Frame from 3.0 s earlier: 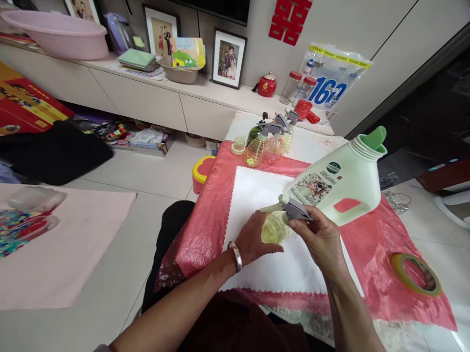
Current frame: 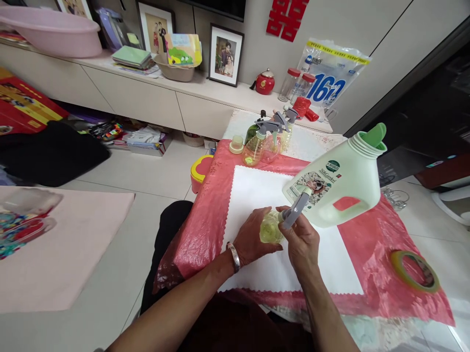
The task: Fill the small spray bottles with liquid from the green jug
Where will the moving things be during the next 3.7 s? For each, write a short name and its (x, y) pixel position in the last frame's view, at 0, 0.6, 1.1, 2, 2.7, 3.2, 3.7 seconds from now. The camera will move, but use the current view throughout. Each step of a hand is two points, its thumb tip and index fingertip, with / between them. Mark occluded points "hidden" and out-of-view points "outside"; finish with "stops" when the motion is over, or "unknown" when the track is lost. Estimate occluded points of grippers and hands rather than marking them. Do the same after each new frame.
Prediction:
yellow spray bottle with grey trigger: (276, 225) (276, 225) (275, 227) (385, 245) (373, 186) (355, 178) (366, 177)
left hand: (284, 249)/(275, 210) (284, 251)/(275, 211) (283, 252)/(274, 211) (269, 236)/(273, 217) unknown
right hand: (280, 223)/(281, 214) (279, 223)/(284, 214) (280, 225)/(284, 214) (413, 242)/(416, 233) (390, 172)/(391, 173) (368, 166)/(369, 166) (381, 221)/(373, 219)

